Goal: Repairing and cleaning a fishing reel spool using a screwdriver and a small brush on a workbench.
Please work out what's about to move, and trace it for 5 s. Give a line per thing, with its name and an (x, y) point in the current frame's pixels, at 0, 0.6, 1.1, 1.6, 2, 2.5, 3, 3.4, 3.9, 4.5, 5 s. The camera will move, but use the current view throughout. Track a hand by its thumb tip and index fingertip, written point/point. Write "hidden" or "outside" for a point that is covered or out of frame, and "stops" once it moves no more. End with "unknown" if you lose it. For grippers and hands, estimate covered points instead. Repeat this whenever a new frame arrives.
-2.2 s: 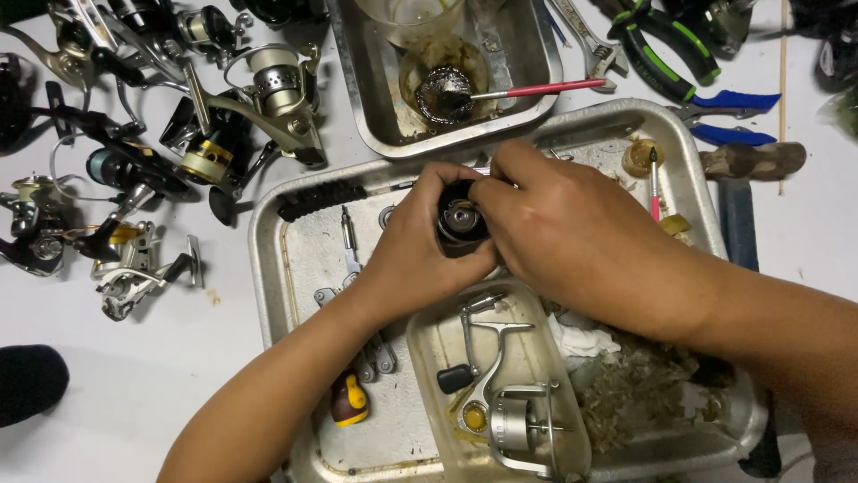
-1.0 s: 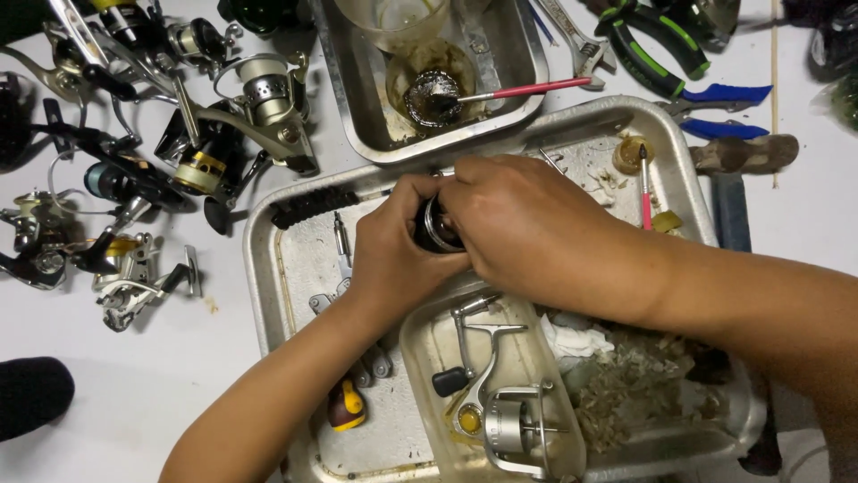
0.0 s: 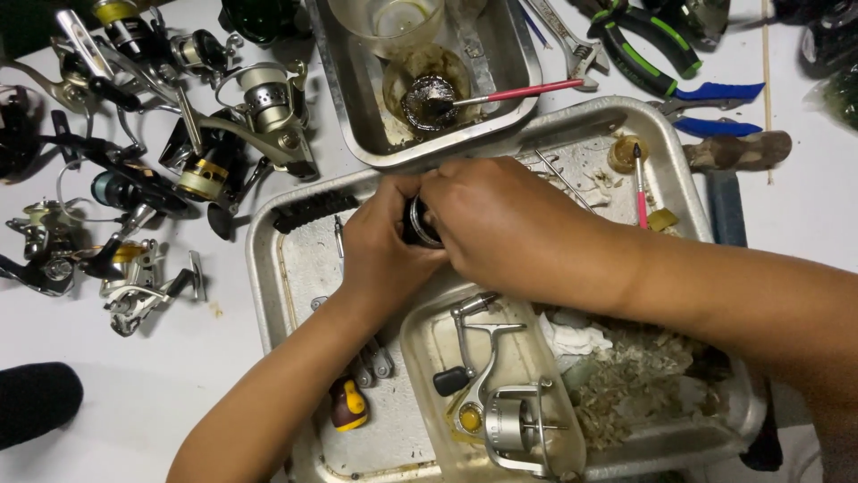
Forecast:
black fishing reel spool with green line: (420, 221) (414, 199) (420, 206) (429, 214) (438, 220) (459, 240) (469, 248) (467, 246) (465, 245) (474, 251) (474, 248)
screwdriver with translucent red handle: hidden (533, 218) (530, 205) (561, 164) (549, 179) (582, 221) (574, 198) (567, 202) (559, 192) (559, 197) (571, 192)
round silver spool insert: hidden (415, 202) (421, 208) (429, 216) (436, 223) (455, 240) (465, 249) hidden hidden hidden hidden
left hand: (461, 236)/(424, 200) (468, 213)/(407, 165) (479, 227)/(430, 170) (484, 233)/(442, 181) (492, 241)/(455, 191) (506, 269)/(479, 213) (505, 277)/(489, 222) (503, 280)/(493, 184) (503, 279)/(491, 167) (499, 281)/(487, 149) (501, 283)/(492, 148)
right hand: (449, 211)/(436, 215) (546, 262)/(582, 275) (604, 240)/(548, 210) (600, 177)/(554, 148) (584, 204)/(509, 168) (516, 267)/(504, 219) (503, 270)/(490, 215) (487, 234)/(486, 228) (461, 249)/(473, 235) (464, 256)/(479, 249) (465, 261)/(482, 247)

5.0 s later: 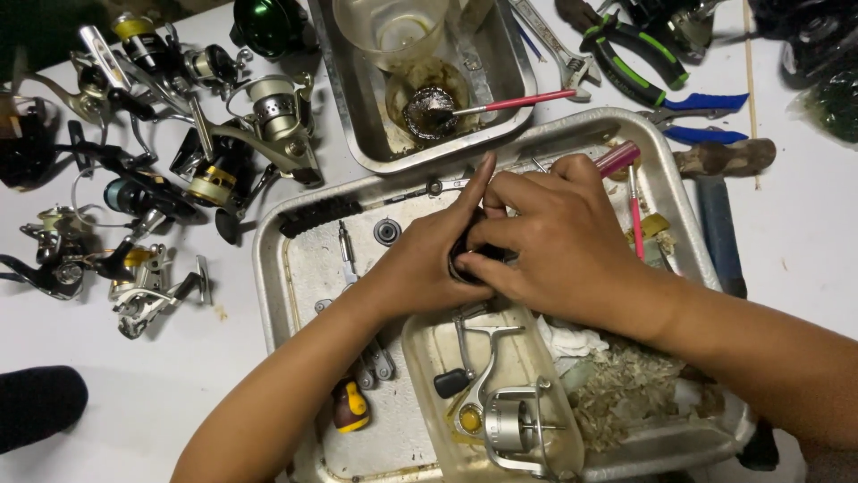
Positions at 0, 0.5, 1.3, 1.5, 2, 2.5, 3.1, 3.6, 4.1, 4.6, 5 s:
black fishing reel spool with green line: (472, 252) (466, 245) (389, 195) (391, 196) (411, 212) (429, 219) (436, 230) (423, 232) (429, 192) (439, 208) (441, 211)
screwdriver with translucent red handle: (563, 197) (574, 179) (526, 185) (539, 178) (581, 249) (586, 273) stops
thin metal retaining ring: hidden (491, 220) (474, 238) stops
round silver spool insert: hidden (461, 249) (387, 203) (388, 204) (409, 218) (426, 223) (430, 230) (421, 237) (429, 204) (437, 213) (436, 214)
left hand: (498, 286)/(488, 156) (500, 278)/(495, 176) (434, 212)/(412, 171) (438, 215)/(413, 176) (459, 250)/(437, 188) (464, 247)/(440, 188) (469, 264)/(444, 173) (460, 275)/(424, 166) (451, 227)/(438, 160) (459, 248)/(453, 171) (453, 250)/(460, 170)
right hand: (464, 264)/(480, 251) (491, 250)/(493, 216) (464, 256)/(482, 243) (484, 238)/(489, 230) (552, 229)/(514, 201) (472, 190)/(460, 172) (470, 197)/(449, 208) (461, 232)/(442, 222) (472, 182)/(463, 174) (503, 140)/(495, 131) (492, 156)/(485, 159)

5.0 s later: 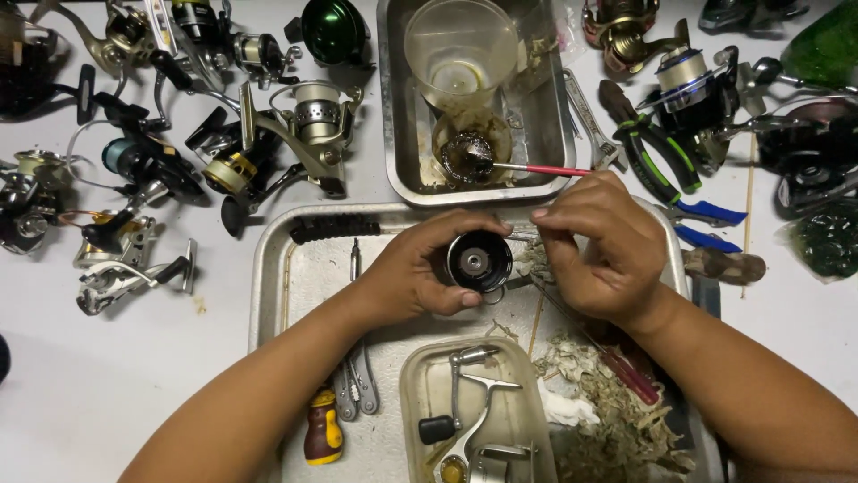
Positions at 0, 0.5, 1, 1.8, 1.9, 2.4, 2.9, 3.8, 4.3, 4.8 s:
black fishing reel spool with green line: (479, 260) (466, 237) (466, 245) (531, 234) (530, 235) (516, 232) (515, 238) (515, 248) stops
round silver spool insert: (473, 262) (461, 241) (485, 239) (530, 235) (530, 235) (519, 231) (518, 238) (518, 247) stops
left hand: (486, 302)/(503, 224) (473, 276)/(458, 203) (492, 284)/(463, 219) (528, 283)/(536, 188) (524, 279)/(527, 181) (514, 281)/(514, 228) (516, 284)/(510, 234) (520, 292)/(511, 248) (516, 293)/(510, 253) (520, 291)/(516, 249)
right hand: (543, 221)/(536, 223) (514, 226)/(504, 221) (487, 301)/(460, 250) (563, 251)/(532, 220) (562, 249)/(531, 217) (550, 252)/(525, 235) (552, 252)/(527, 239) (555, 257)/(518, 239) (556, 262)/(518, 240) (559, 263)/(533, 241)

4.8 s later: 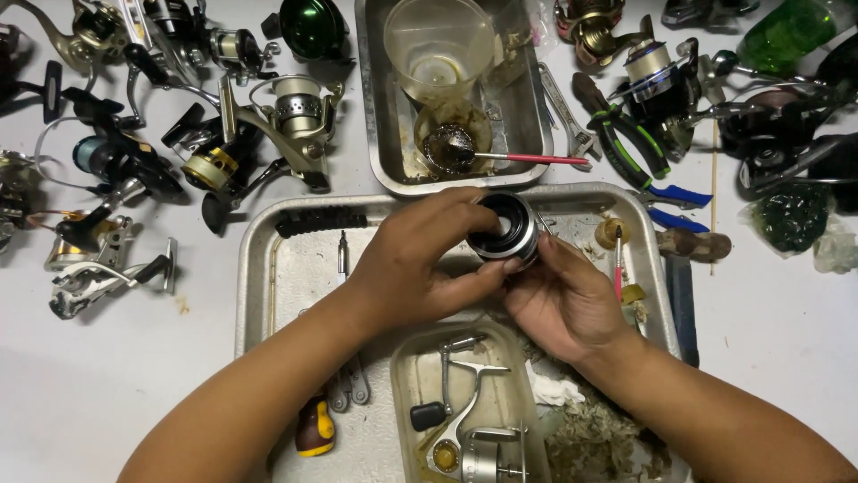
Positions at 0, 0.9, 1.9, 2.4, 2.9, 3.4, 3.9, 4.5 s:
black fishing reel spool with green line: (503, 229) (505, 233) (501, 236) (500, 239) (498, 239) (504, 232) (539, 222) (548, 228)
left hand: (504, 265)/(498, 225) (509, 270)/(505, 227) (506, 274)/(501, 234) (503, 277)/(495, 240) (503, 276)/(497, 240) (507, 272)/(510, 233) (545, 270)/(546, 221) (562, 273)/(563, 225)
right hand: (540, 240)/(514, 221) (541, 246)/(508, 225) (541, 247)/(511, 228) (538, 250)/(512, 241) (537, 248)/(507, 239) (536, 250)/(517, 235) (558, 251)/(551, 238) (549, 257)/(529, 221)

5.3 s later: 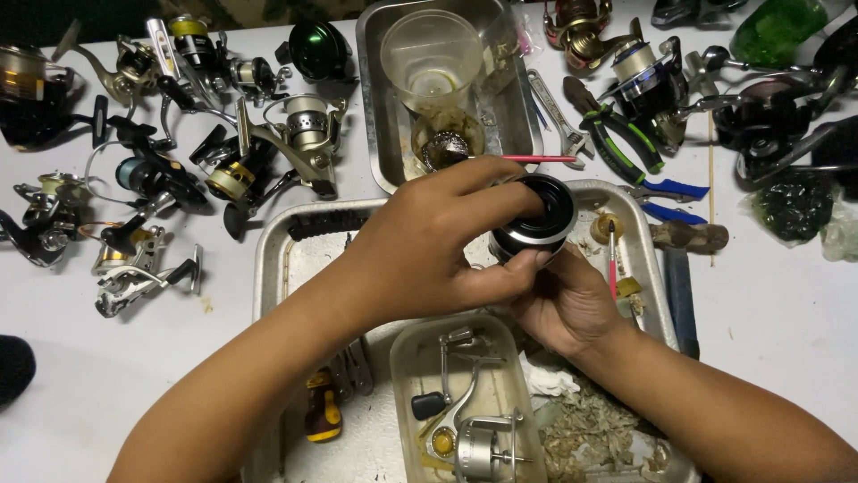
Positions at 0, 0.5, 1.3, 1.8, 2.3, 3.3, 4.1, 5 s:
black fishing reel spool with green line: (534, 216) (528, 210) (381, 135) (371, 148) (376, 180) (371, 189) (368, 184) (317, 157)
round silver spool insert: hidden hidden (510, 230) (512, 224) (505, 221) (499, 242) (578, 222) (384, 306)
left hand: (535, 257)/(538, 209) (525, 249)/(532, 200) (360, 135)/(346, 97) (329, 137)/(370, 133) (341, 170)/(369, 165) (343, 182)/(356, 172) (341, 179)/(346, 169) (284, 162)/(296, 144)
right hand: (542, 244)/(536, 232) (537, 242)/(525, 216) (531, 239)/(524, 242) (533, 236)/(523, 235) (537, 228)/(510, 220) (514, 241)/(505, 234) (586, 225)/(580, 208) (381, 311)/(387, 305)

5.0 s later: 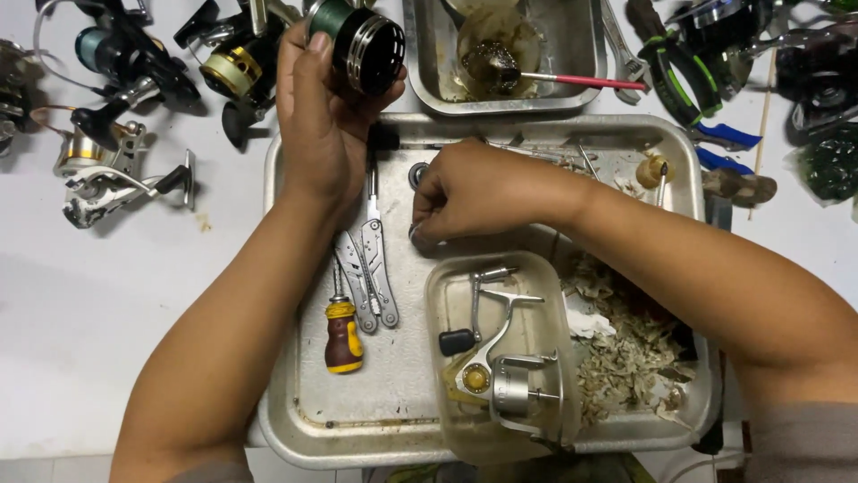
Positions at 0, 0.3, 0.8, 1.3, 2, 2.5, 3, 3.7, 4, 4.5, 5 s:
black fishing reel spool with green line: (358, 44) (356, 48) (354, 48) (352, 48) (346, 45) (344, 42) (385, 66) (480, 162) (493, 167) (465, 153) outside
round silver spool insert: (418, 237) (406, 250) (403, 249) (406, 242) hidden hidden (416, 241) stops
left hand: (321, 43)/(330, 24) (318, 45)/(330, 28) (315, 47)/(325, 25) (315, 47)/(324, 27) (308, 43)/(321, 24) (304, 42)/(313, 24) (344, 52)/(370, 49) (442, 120)/(483, 141) (454, 139)/(470, 188) (456, 166)/(459, 122) outside
right hand: (418, 242)/(422, 236) (412, 251)/(418, 255) (402, 244)/(398, 246) (407, 256)/(382, 235) (430, 242)/(423, 251) (433, 241)/(423, 247) (445, 189)/(451, 153) (475, 209)/(494, 128) (488, 209)/(503, 132) (554, 119)/(536, 62) (589, 83)/(582, 72)

